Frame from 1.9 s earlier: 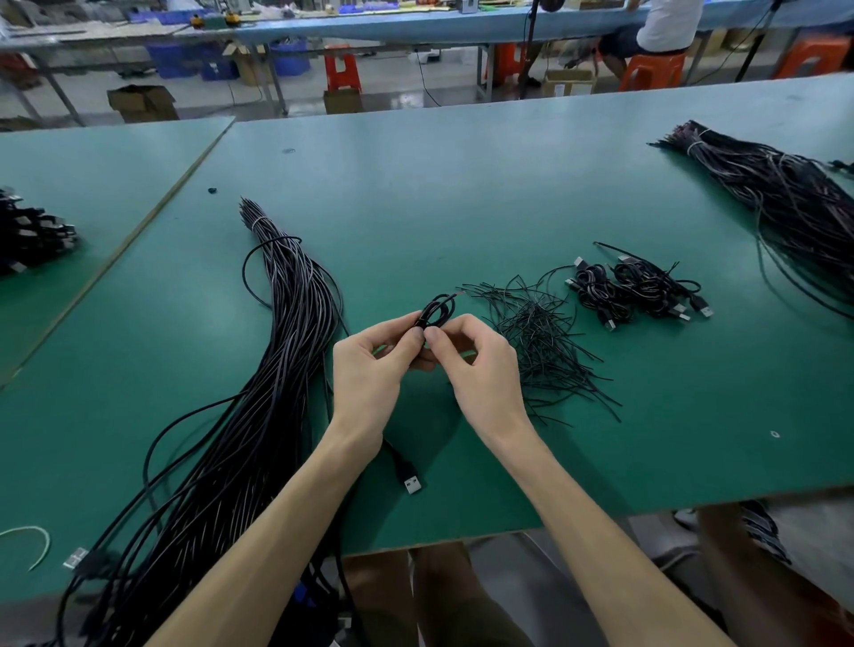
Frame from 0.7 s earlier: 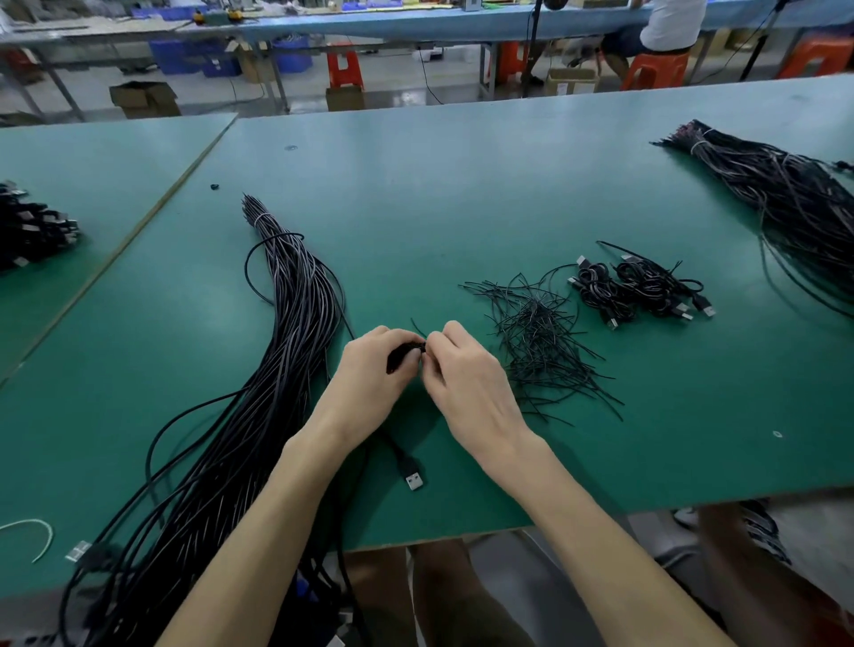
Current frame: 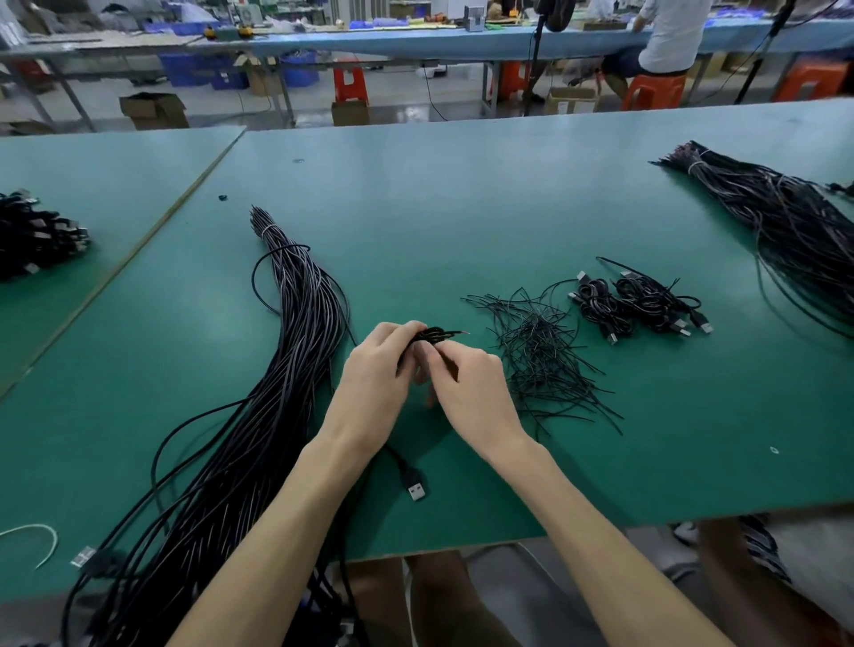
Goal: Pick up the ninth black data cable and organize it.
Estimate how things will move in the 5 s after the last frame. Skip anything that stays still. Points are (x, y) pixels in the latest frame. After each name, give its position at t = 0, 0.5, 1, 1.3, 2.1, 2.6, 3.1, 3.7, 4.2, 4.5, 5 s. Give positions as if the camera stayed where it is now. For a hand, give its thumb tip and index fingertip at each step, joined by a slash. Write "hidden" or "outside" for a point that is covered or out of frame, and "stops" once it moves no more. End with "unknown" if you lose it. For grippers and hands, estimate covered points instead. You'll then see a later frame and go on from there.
black USB data cable: (426, 339) (447, 331) (444, 330) (445, 328) (412, 352) (413, 355) (428, 342) (405, 364) (424, 345) (394, 377) (422, 350)
left hand: (413, 347)/(424, 328) (425, 342)/(434, 317) (427, 344)/(431, 316) (435, 343)/(434, 314) (425, 338)/(420, 347) (387, 314)/(407, 329) (423, 348)/(437, 339) (392, 326)/(408, 326) (422, 345)/(424, 359) (415, 345)/(416, 361) (407, 363)/(434, 331)
right hand: (422, 342)/(418, 377) (441, 333)/(434, 360) (443, 338)/(437, 354) (450, 339)/(442, 354) (418, 367)/(424, 379) (419, 362)/(427, 381) (438, 345)/(436, 361) (420, 361)/(429, 379) (428, 355)/(435, 374) (415, 371)/(425, 387) (436, 350)/(435, 370)

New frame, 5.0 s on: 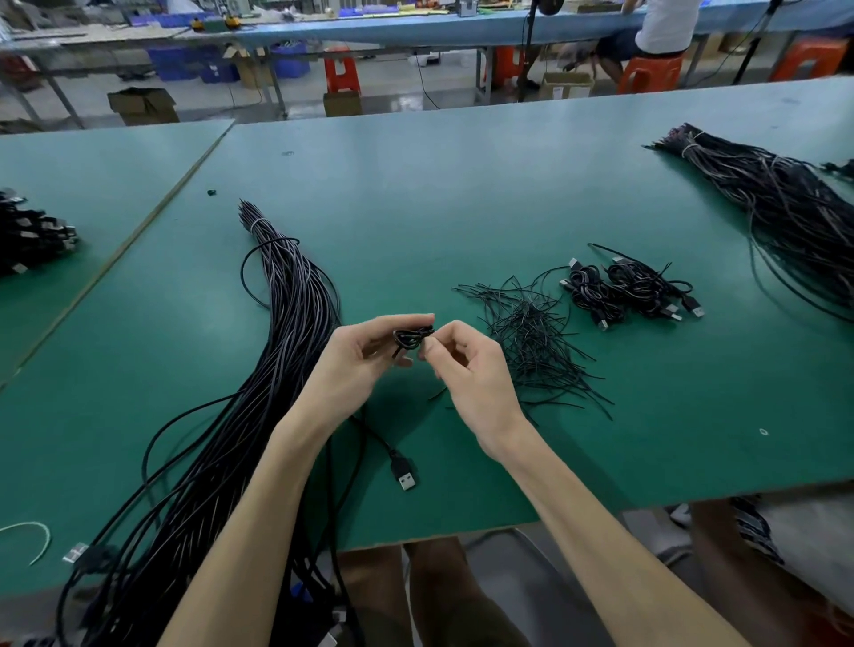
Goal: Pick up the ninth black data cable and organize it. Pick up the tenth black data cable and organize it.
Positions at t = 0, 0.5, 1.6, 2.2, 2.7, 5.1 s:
black USB data cable: (411, 340) (395, 362) (408, 344) (417, 345) (410, 333) (613, 281)
left hand: (397, 353)/(424, 320) (406, 323)/(390, 373) (406, 339)/(408, 350) (415, 335)/(428, 366) (404, 335)/(404, 363) (508, 250)/(509, 251)
right hand: (425, 340)/(424, 359) (413, 353)/(429, 373) (413, 347)/(430, 352) (414, 337)/(421, 331) (415, 340)/(415, 329) (434, 360)/(425, 355)

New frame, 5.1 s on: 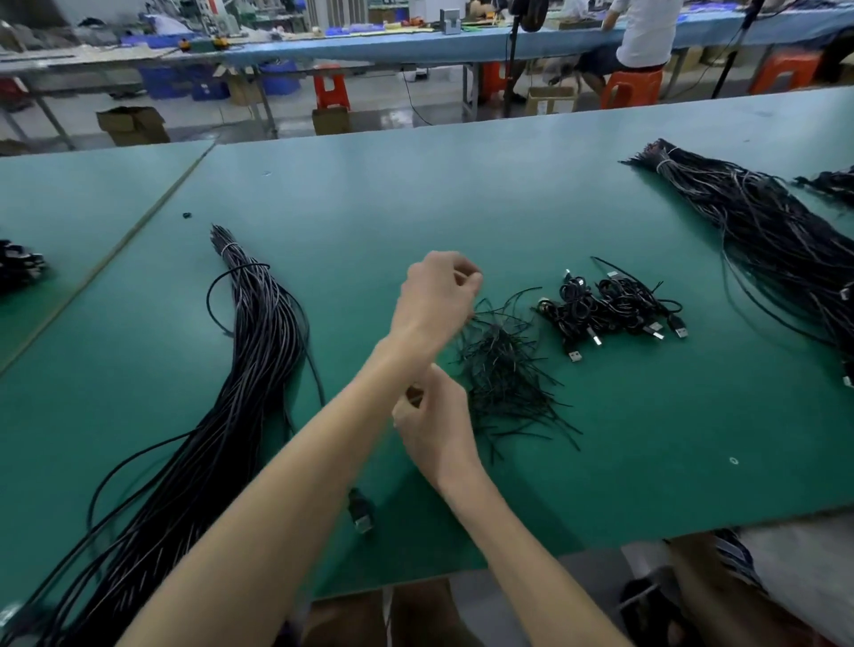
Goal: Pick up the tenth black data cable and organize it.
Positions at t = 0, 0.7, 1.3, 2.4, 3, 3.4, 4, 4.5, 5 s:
black USB data cable: hidden hidden (337, 412) (412, 324) (419, 315) (434, 338) (420, 345) (394, 371) (358, 391)
left hand: (474, 276)/(476, 276) (334, 350)/(301, 370) (338, 377)/(316, 383) (393, 347)/(396, 375) (397, 455)/(434, 453) (396, 433)/(390, 452) (355, 341)/(351, 366) (299, 313)/(311, 336) (293, 314)/(270, 357)
right hand: (400, 390)/(387, 387) (379, 387)/(365, 388) (375, 389)/(358, 388) (419, 342)/(393, 388) (431, 338)/(395, 372) (410, 343)/(393, 368) (364, 384)/(386, 369) (388, 372)/(416, 333) (369, 390)/(357, 386)

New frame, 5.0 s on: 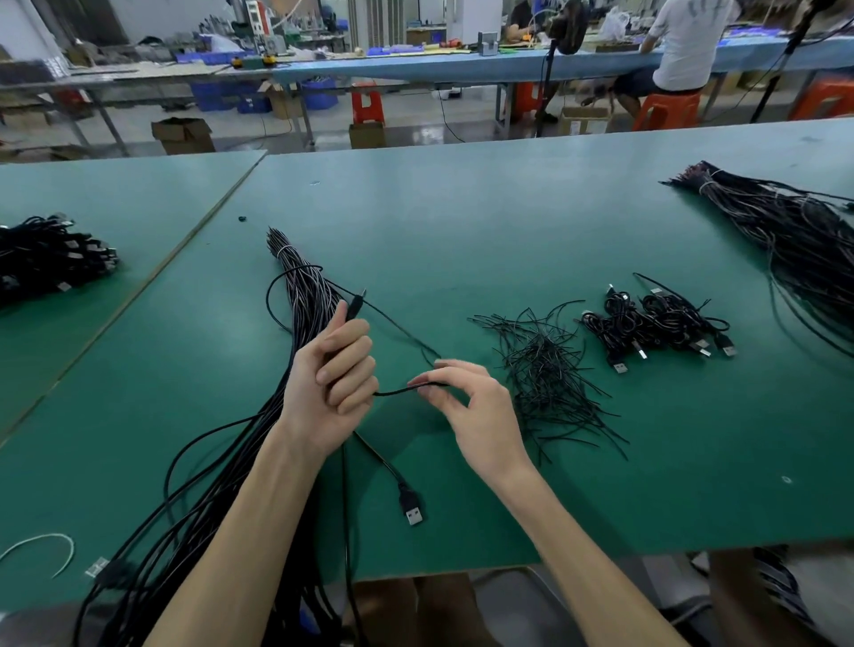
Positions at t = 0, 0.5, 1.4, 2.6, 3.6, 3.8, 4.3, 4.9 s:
black USB data cable: (414, 387) (426, 368) (424, 363) (387, 365) (440, 362) (429, 357) (402, 357) (416, 364)
left hand: (359, 310)/(340, 348) (437, 361)/(417, 396) (407, 355)/(426, 350) (350, 316)/(366, 323) (407, 371)/(423, 378) (412, 361)/(423, 369) (390, 326)/(414, 334) (409, 347)/(410, 377)
right hand: (422, 387)/(411, 383) (440, 370)/(430, 375) (438, 372)/(429, 357) (414, 380)/(414, 413) (446, 365)/(429, 385) (436, 372)/(431, 368) (411, 381)/(412, 401) (409, 390)/(426, 381)

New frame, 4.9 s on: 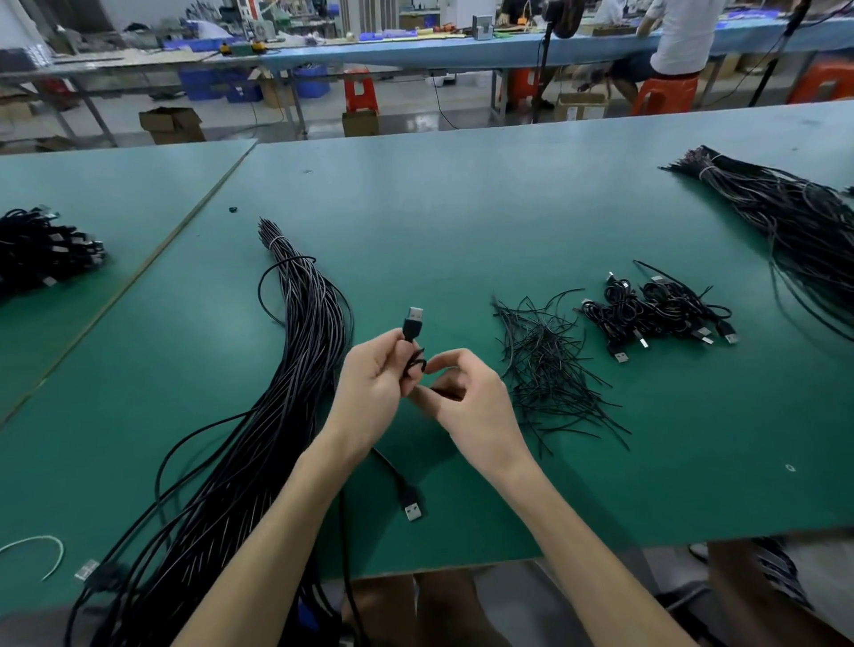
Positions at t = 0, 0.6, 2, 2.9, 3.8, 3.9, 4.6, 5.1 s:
black USB data cable: (414, 358) (439, 357) (408, 371) (410, 354) (401, 340) (400, 340) (419, 368) (421, 368)
left hand: (407, 340)/(409, 371) (420, 362)/(427, 364) (399, 349)/(387, 381) (401, 331)/(427, 343) (382, 323)/(405, 320) (383, 324)/(404, 321) (413, 351)/(428, 357) (410, 354)/(425, 357)
right hand: (407, 384)/(425, 374) (456, 359)/(452, 347) (424, 371)/(429, 375) (421, 367)/(421, 376) (433, 359)/(437, 373) (430, 358)/(438, 375) (445, 351)/(427, 342) (441, 365)/(436, 356)

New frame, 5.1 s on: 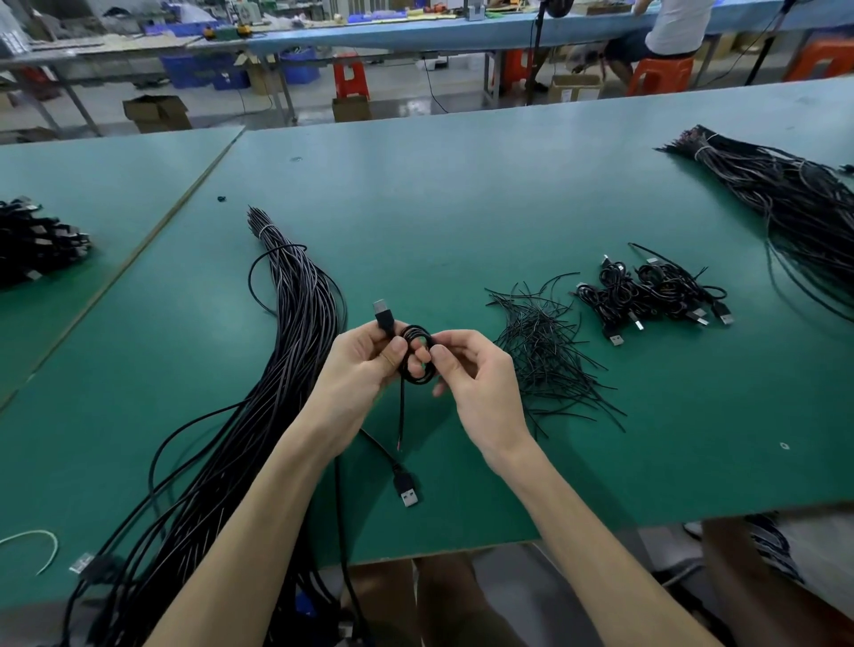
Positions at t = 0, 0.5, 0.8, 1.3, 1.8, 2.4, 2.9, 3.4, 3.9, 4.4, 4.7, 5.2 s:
black USB data cable: (415, 355) (424, 354) (427, 359) (435, 364) (420, 364) (418, 364) (417, 356) (424, 357) (430, 362) (437, 361) (440, 347) (439, 339)
left hand: (404, 341)/(419, 343) (413, 339)/(430, 349) (416, 340)/(427, 361) (425, 345)/(434, 368) (416, 337)/(424, 362) (416, 338)/(437, 356) (445, 371)/(437, 370) (441, 361)/(449, 363) (454, 367)/(462, 376) (439, 380)/(453, 364) (435, 374)/(450, 369) (418, 366)/(441, 363)
right hand: (435, 351)/(430, 342) (444, 344)/(434, 342) (447, 337)/(430, 359) (454, 329)/(435, 368) (441, 335)/(423, 369) (440, 338)/(430, 362) (434, 338)/(433, 367) (437, 336)/(443, 346) (442, 340)/(435, 328) (443, 339)/(440, 332) (446, 336)/(440, 326) (424, 340)/(424, 326)

